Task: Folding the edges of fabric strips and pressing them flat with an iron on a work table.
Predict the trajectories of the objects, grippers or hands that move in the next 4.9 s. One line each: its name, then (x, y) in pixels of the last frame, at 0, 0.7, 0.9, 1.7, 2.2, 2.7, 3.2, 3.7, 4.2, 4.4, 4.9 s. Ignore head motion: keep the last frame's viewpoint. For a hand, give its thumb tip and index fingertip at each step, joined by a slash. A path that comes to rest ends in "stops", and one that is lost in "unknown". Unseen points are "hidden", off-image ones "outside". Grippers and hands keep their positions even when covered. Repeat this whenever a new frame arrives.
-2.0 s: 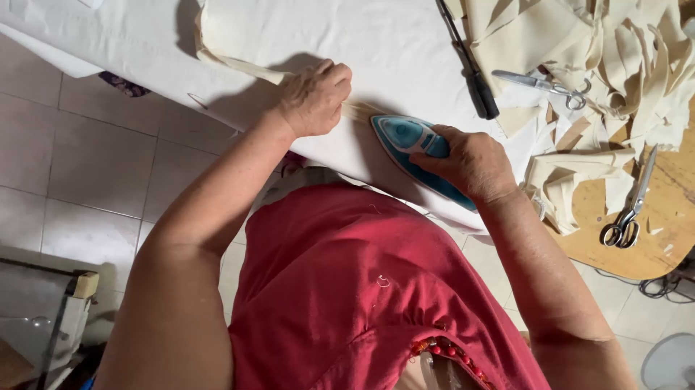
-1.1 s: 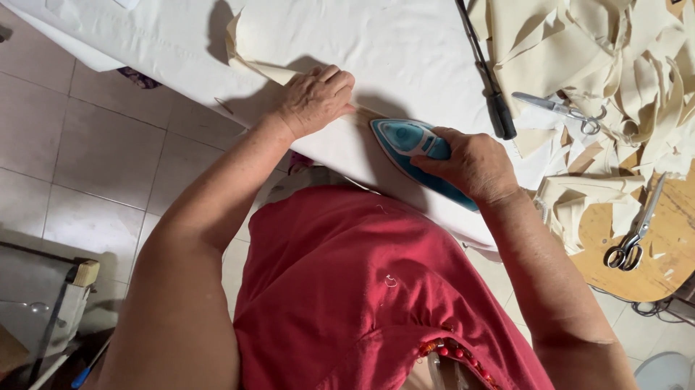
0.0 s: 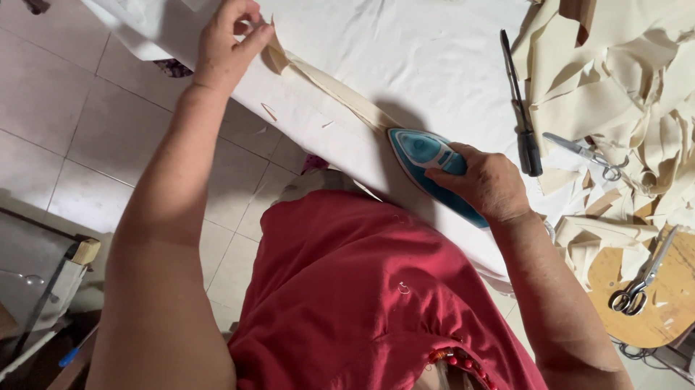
teal and white iron: (435, 169) (428, 162) (425, 158) (409, 141) (416, 150) (404, 139) (388, 125) (389, 117) (391, 112) (377, 105) (361, 97)
long cream fabric strip: (358, 105) (352, 100) (350, 99) (352, 100) (356, 104) (348, 99) (335, 89) (340, 93) (337, 93) (322, 77) (302, 59)
left hand: (269, 27)/(259, 17) (273, 6)/(267, 12) (266, 6)/(267, 16) (340, 87)/(337, 88) (342, 96)/(342, 90) (340, 89)/(332, 77) (324, 85)/(321, 75) (319, 78)/(323, 82) (321, 71)/(315, 82) (309, 71)/(303, 67) (287, 68)/(300, 41)
right hand: (431, 174)/(443, 147) (423, 166)/(436, 139) (419, 164)/(431, 136) (404, 146)/(416, 118) (411, 154)/(422, 128) (398, 144)/(412, 117) (381, 126)/(396, 104) (383, 121)/(399, 94) (390, 123)/(402, 86) (375, 116)/(384, 79) (354, 104)/(374, 73)

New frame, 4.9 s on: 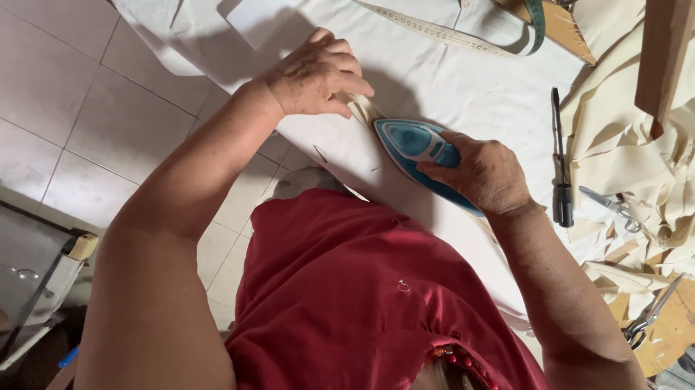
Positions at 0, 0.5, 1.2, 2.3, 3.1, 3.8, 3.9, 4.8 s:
teal and white iron: (427, 158) (410, 149) (421, 154) (415, 151) (408, 144) (411, 148) (405, 142) (403, 144)
long cream fabric strip: (366, 110) (350, 99) (363, 94) (351, 85) (346, 99) (350, 94) (346, 92) (340, 87)
left hand: (349, 117)/(368, 95) (339, 87)/(354, 76) (366, 71)/(347, 64) (337, 67)/(332, 70) (334, 127)/(348, 87) (324, 71)/(336, 82) (325, 67)/(327, 80) (326, 70)/(342, 60)
right hand: (422, 168)/(439, 133) (406, 157)/(422, 125) (417, 162)/(432, 130) (411, 160)/(427, 125) (402, 149)/(420, 117) (405, 154)/(421, 124) (399, 146)/(416, 118) (396, 150)/(413, 122)

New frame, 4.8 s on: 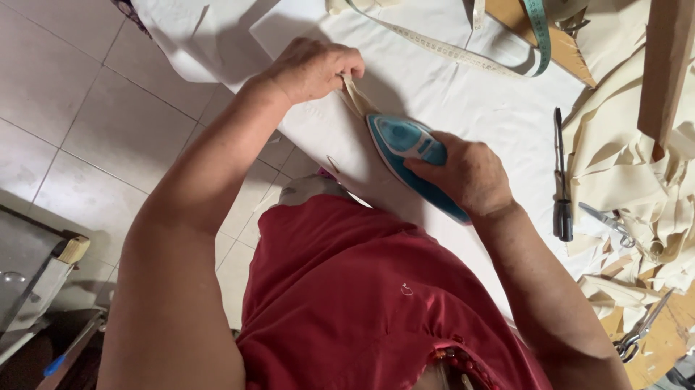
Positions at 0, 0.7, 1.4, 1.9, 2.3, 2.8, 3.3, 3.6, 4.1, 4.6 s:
teal and white iron: (416, 158) (416, 156) (417, 159) (466, 238) (470, 255) (464, 213) (512, 269) (522, 255) (514, 277) (521, 299)
long cream fabric strip: (354, 100) (357, 101) (368, 105) (439, 180) (463, 202) (483, 225) (456, 201) (464, 200) (465, 200) (489, 198)
left hand: (341, 82)/(358, 74) (342, 82)/(356, 75) (367, 116)/(373, 93) (387, 125)/(383, 106) (391, 136)/(396, 122) (380, 133)/(385, 126) (390, 127)/(384, 123) (435, 169)/(423, 144) (448, 189)/(441, 179) (438, 151)/(422, 133)
right hand: (410, 163)/(425, 137) (409, 160)/(427, 137) (410, 161)/(427, 139) (459, 248)/(474, 236) (465, 267)/(484, 245) (455, 219)/(475, 210) (514, 261)/(525, 262) (526, 245)/(532, 249) (502, 286)/(526, 273) (519, 314)/(539, 293)

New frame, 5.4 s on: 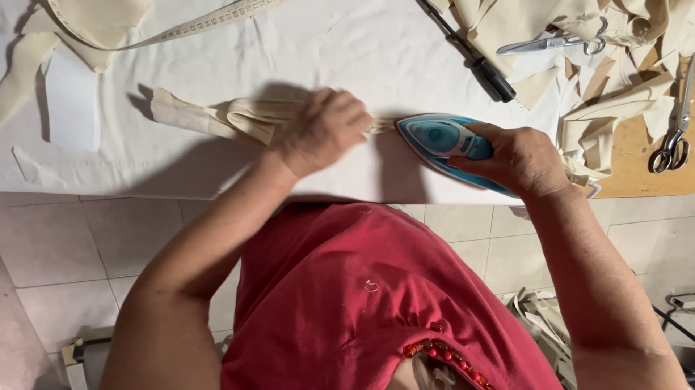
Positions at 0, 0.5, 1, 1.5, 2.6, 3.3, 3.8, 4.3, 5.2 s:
teal and white iron: (456, 149) (452, 148) (440, 146) (429, 145) (403, 135) (377, 118) (386, 115) (391, 116) (529, 239)
long cream fabric strip: (380, 125) (378, 122) (368, 118) (362, 118) (346, 113) (296, 126) (281, 116) (280, 108) (335, 99)
left hand: (365, 130)/(361, 122) (372, 152)/(377, 128) (344, 137)/(342, 121) (336, 128)/(334, 105) (321, 116)/(300, 108) (309, 88)/(281, 103) (306, 86)/(276, 100) (310, 93)/(277, 103) (104, 38)/(106, 26)
right hand: (454, 162)/(460, 128) (456, 167)/(464, 130) (441, 166)/(450, 127) (430, 165)/(439, 125) (401, 151)/(409, 113) (353, 149)/(375, 107) (359, 138)/(387, 119) (365, 133)/(391, 121) (527, 248)/(536, 213)

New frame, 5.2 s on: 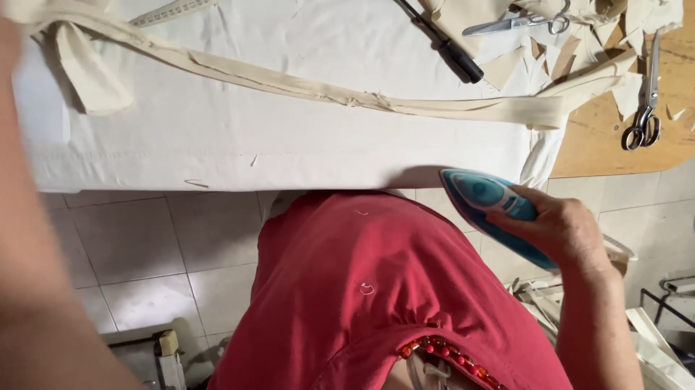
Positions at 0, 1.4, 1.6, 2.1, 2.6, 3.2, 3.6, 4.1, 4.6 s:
teal and white iron: (497, 211) (450, 142) (458, 152) (454, 146) (459, 146) (472, 155) stops
long cream fabric strip: (315, 92) (306, 87) stops
left hand: (69, 29)/(71, 17) (367, 129)/(376, 107) (368, 128)/(374, 106) (375, 126)/(379, 108) (388, 117)/(391, 112) (385, 120)/(388, 111) (374, 116)/(379, 105) (374, 123)/(376, 112) (376, 130)/(388, 107)
right hand: (494, 219)/(504, 187) (441, 144)/(457, 125) (450, 153)/(466, 133) (452, 152)/(465, 124) (456, 151)/(470, 127) (467, 156)/(484, 135) stops

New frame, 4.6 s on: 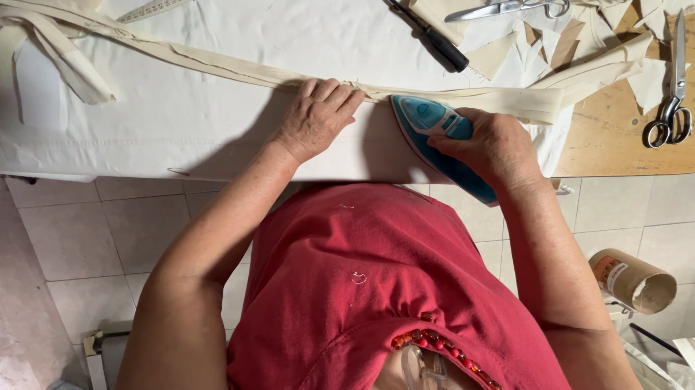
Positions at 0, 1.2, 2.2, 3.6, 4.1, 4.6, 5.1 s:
teal and white iron: (442, 142) (441, 142) (420, 127) (410, 101) (397, 98) (384, 99) (367, 93)
long cream fabric strip: (298, 82) (287, 78) (288, 81) (278, 80) (264, 77) (256, 88) (254, 94)
left hand: (351, 119)/(357, 93) (327, 89)/(363, 92) (324, 93)/(358, 91) (318, 91)/(335, 92) (309, 83)/(312, 83) (316, 89)/(301, 70) (306, 87)/(304, 79)
right hand: (437, 144)/(456, 117) (433, 141)/(445, 120) (409, 131)/(423, 103) (407, 115)/(408, 72) (393, 116)/(396, 70) (378, 109)/(387, 73) (357, 97)/(382, 67)

